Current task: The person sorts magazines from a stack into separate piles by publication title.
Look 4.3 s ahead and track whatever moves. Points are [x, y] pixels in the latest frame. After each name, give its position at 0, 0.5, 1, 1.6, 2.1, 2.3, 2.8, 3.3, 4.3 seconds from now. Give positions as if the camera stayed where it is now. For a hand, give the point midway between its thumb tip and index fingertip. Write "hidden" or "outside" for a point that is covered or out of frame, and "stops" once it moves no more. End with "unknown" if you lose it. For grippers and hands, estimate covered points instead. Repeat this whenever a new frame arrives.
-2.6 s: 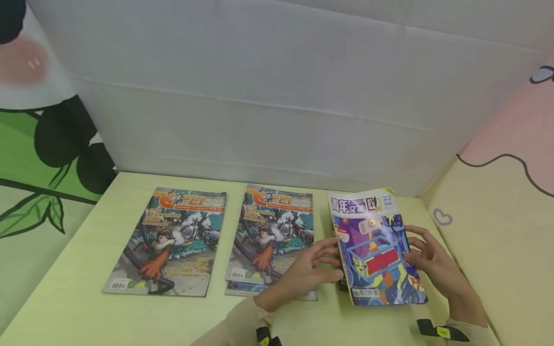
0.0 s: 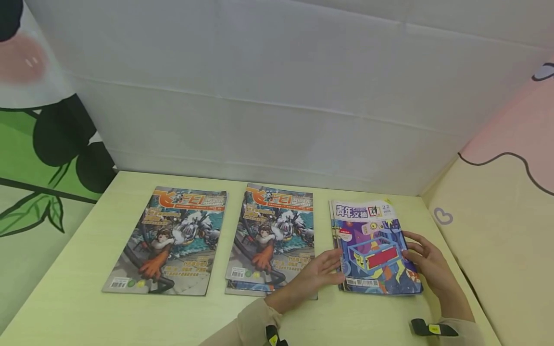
left hand: [334, 260] [334, 260] [336, 262] [335, 262] [329, 249] [322, 239] [294, 214] [258, 204] [239, 220]
right hand: [392, 240] [392, 244] [391, 244] [392, 241] [387, 234] [379, 232] [357, 234] [335, 242] [311, 257]

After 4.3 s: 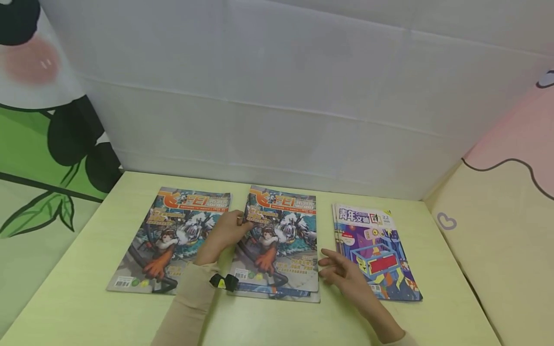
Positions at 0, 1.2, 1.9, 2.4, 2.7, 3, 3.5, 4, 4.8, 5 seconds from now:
orange-titled fantasy magazine: [277, 235] [284, 241] [286, 247] [286, 247] [284, 245] [271, 243] [241, 244] [212, 237] [189, 232] [187, 234]
left hand: [242, 221] [245, 227] [246, 234] [245, 233] [242, 230] [229, 226] [196, 234] [168, 223] [147, 224] [143, 226]
right hand: [313, 259] [318, 255] [318, 258] [318, 257] [316, 256] [304, 253] [276, 254] [247, 245] [218, 237] [216, 239]

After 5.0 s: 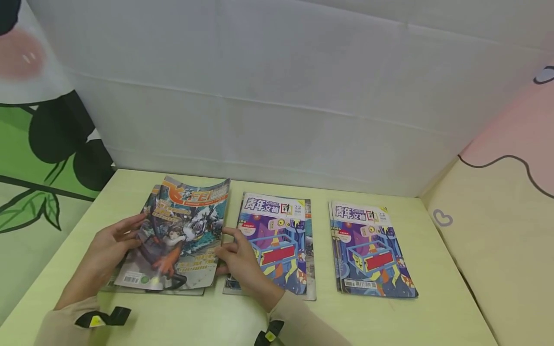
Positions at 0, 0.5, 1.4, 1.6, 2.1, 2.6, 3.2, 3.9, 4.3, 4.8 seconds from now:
left hand: [136, 225] [135, 227] [132, 228] [133, 227] [134, 228] [133, 227] [159, 216] [204, 209] [224, 209] [228, 215]
right hand: [211, 238] [213, 243] [210, 243] [210, 243] [209, 244] [213, 239] [236, 232] [274, 230] [288, 228] [297, 225]

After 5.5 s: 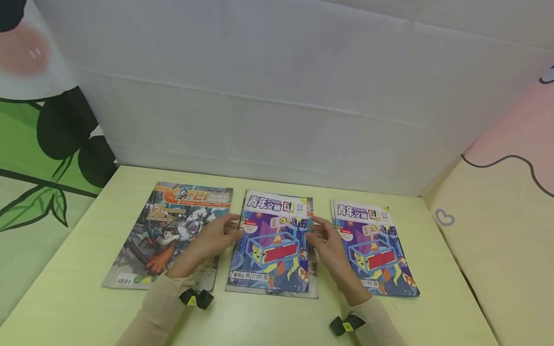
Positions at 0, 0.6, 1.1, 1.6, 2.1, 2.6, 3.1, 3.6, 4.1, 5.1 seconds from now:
purple Youth Digest magazine: [273, 239] [273, 239] [282, 241] [287, 245] [288, 247] [288, 247] [291, 244] [305, 237] [329, 242] [371, 244]
left hand: [235, 225] [236, 226] [244, 229] [247, 231] [248, 236] [248, 236] [250, 232] [262, 228] [286, 238] [325, 243]
right hand: [302, 225] [305, 225] [310, 225] [310, 231] [309, 233] [309, 230] [312, 226] [328, 223] [351, 227] [387, 228]

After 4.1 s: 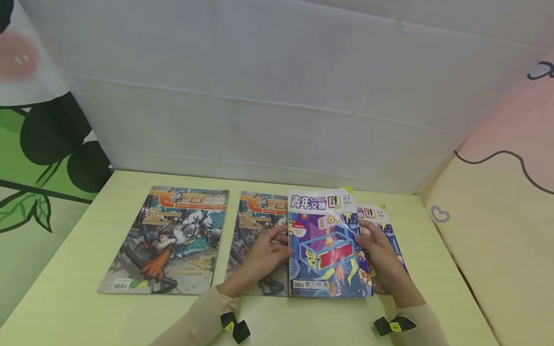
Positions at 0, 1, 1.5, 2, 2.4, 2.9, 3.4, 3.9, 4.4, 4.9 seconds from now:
purple Youth Digest magazine: [326, 241] [367, 242] [377, 242] stops
left hand: [283, 239] [321, 243] [334, 243] [335, 245] [335, 247] [334, 247] [328, 247] [288, 234] [253, 220] [242, 214]
right hand: [348, 226] [383, 227] [393, 227] [389, 230] [393, 234] [391, 235] [391, 230] [377, 222] [347, 221] [325, 223]

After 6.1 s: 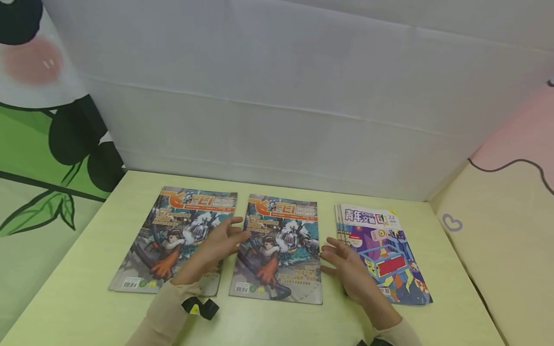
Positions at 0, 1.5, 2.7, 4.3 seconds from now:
orange-titled fantasy magazine: [280, 246] [284, 252] [283, 253] [201, 237]
left hand: [239, 224] [241, 232] [236, 235] [165, 216]
right hand: [317, 244] [317, 246] [315, 245] [235, 226]

